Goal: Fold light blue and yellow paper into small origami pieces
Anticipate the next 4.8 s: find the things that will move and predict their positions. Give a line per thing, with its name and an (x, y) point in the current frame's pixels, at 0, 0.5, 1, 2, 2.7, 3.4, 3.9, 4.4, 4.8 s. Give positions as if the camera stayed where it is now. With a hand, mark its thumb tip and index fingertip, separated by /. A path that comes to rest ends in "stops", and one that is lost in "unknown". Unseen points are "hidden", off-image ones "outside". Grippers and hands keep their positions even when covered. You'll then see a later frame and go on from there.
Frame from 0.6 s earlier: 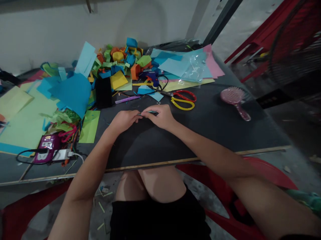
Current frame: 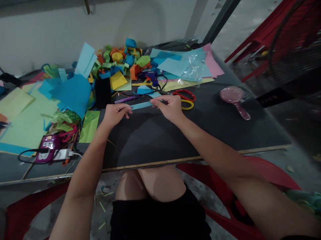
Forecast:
light blue folded origami paper: (141, 105) (140, 106) (141, 107) (144, 89) (151, 92) (145, 99) (134, 107) (137, 104) (138, 105)
left hand: (131, 107)/(131, 112) (133, 108)/(132, 113) (136, 105)/(135, 108) (146, 112)/(145, 115) (146, 117)/(147, 109) (143, 109)/(142, 103) (142, 106)/(144, 104) (143, 108)/(144, 101) (142, 106)/(144, 106)
right hand: (150, 100)/(150, 102) (149, 103)/(148, 102) (144, 110)/(145, 112) (146, 103)/(145, 105) (148, 101)/(150, 108) (144, 110)/(150, 115) (141, 116)/(145, 117) stops

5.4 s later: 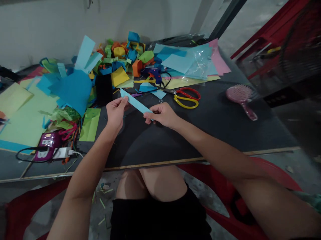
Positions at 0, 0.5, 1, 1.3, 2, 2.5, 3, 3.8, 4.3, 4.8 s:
light blue folded origami paper: (137, 105) (151, 111) (146, 111) (149, 115) (152, 114) (150, 110) (151, 106) (146, 108) (148, 110) (149, 107)
left hand: (128, 95)/(129, 101) (138, 108)/(142, 102) (143, 112)/(141, 115) (145, 116)/(143, 119) (148, 117)/(143, 120) (141, 113)/(139, 116) (134, 111)/(134, 114) (140, 109)/(139, 112) (144, 113)/(145, 114) (139, 110)/(140, 109)
right hand: (142, 116)/(145, 119) (152, 116)/(157, 121) (149, 113)/(147, 112) (152, 112)/(149, 114) (158, 110)/(157, 113) (162, 108)/(162, 109) (169, 100)/(167, 101) (150, 110)/(147, 107) (150, 110)/(148, 111) (160, 101)/(158, 104)

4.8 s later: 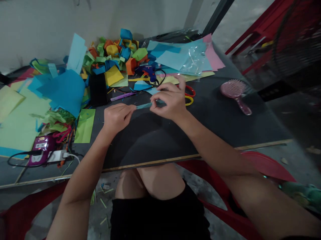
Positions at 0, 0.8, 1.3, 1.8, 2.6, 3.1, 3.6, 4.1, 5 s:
light blue folded origami paper: (143, 106) (143, 109) (145, 110) (143, 104) (142, 99) (136, 104) (130, 105) (135, 107) (138, 112)
left hand: (133, 109)/(134, 109) (139, 111)/(140, 111) (141, 113)/(139, 114) (134, 110)/(132, 111) (125, 99)/(125, 100) (134, 109)/(130, 93) (131, 102)/(131, 100) (129, 103)/(130, 104) (134, 114)/(137, 111)
right hand: (154, 100)/(153, 103) (145, 107)/(142, 109) (149, 106)/(149, 108) (164, 93)/(162, 94) (156, 87)/(159, 99) (147, 96)/(152, 104) (140, 111)/(142, 114) (141, 109)/(141, 117) (141, 111)/(144, 114)

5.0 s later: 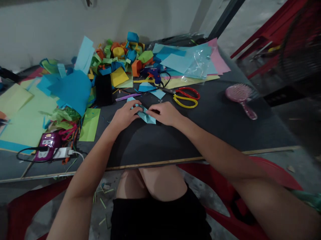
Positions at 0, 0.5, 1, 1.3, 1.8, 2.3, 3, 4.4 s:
light blue folded origami paper: (142, 112) (143, 113) (141, 115) (142, 115) (142, 115) (143, 114) (143, 116) (141, 105)
right hand: (146, 112)/(148, 115) (149, 115)/(143, 119) (150, 113)/(140, 116) (148, 118)/(141, 117) (147, 112)/(141, 113) (149, 112)/(147, 112) (149, 121)/(146, 122) (145, 113)/(144, 116)

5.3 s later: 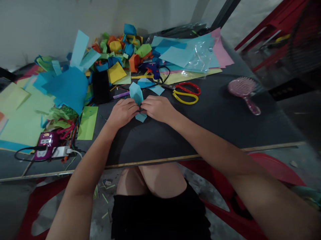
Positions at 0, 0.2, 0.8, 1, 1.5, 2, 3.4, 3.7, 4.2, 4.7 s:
light blue folded origami paper: (138, 101) (138, 101) (139, 102) (139, 102) (138, 102) (139, 104) (141, 96) (140, 98) (141, 104) (141, 109)
left hand: (139, 111)/(138, 111) (138, 112)/(138, 113) (135, 114)/(139, 115) (133, 113)/(139, 114) (137, 111)/(139, 111) (131, 104)/(136, 99) (141, 106)/(134, 94) (135, 103)/(133, 112) (136, 104)/(128, 114) (138, 105)/(133, 113)
right hand: (141, 110)/(142, 111) (143, 109)/(142, 112) (147, 110)/(143, 114) (147, 110)/(142, 114) (148, 110)/(141, 113) (146, 107)/(136, 102) (142, 106)/(144, 107) (143, 104)/(144, 94) (149, 105)/(144, 108) (148, 107)/(142, 112)

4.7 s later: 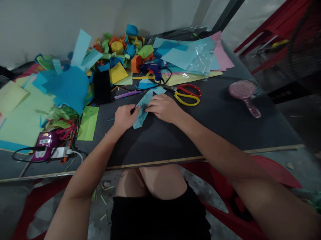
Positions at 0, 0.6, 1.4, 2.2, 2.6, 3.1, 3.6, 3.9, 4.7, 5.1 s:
light blue folded origami paper: (142, 110) (144, 117) (145, 117) (147, 115) (145, 104) (145, 104) (147, 106) (148, 107) stops
left hand: (140, 106)/(135, 114) (139, 112)/(141, 112) (142, 121)/(141, 121) (145, 121)/(145, 121) (143, 113)/(140, 117) (144, 115)/(140, 118) (143, 117)/(142, 120) (144, 118)/(142, 121) (142, 118)/(144, 122) (142, 118)/(144, 122)
right hand: (150, 108)/(144, 113) (151, 114)/(145, 118) (147, 122)/(148, 121) (149, 121)/(150, 124) (148, 112)/(147, 116) (148, 112)/(149, 117) (150, 114)/(150, 119) (151, 115)/(150, 120) (150, 115)/(150, 120) (154, 117)/(150, 121)

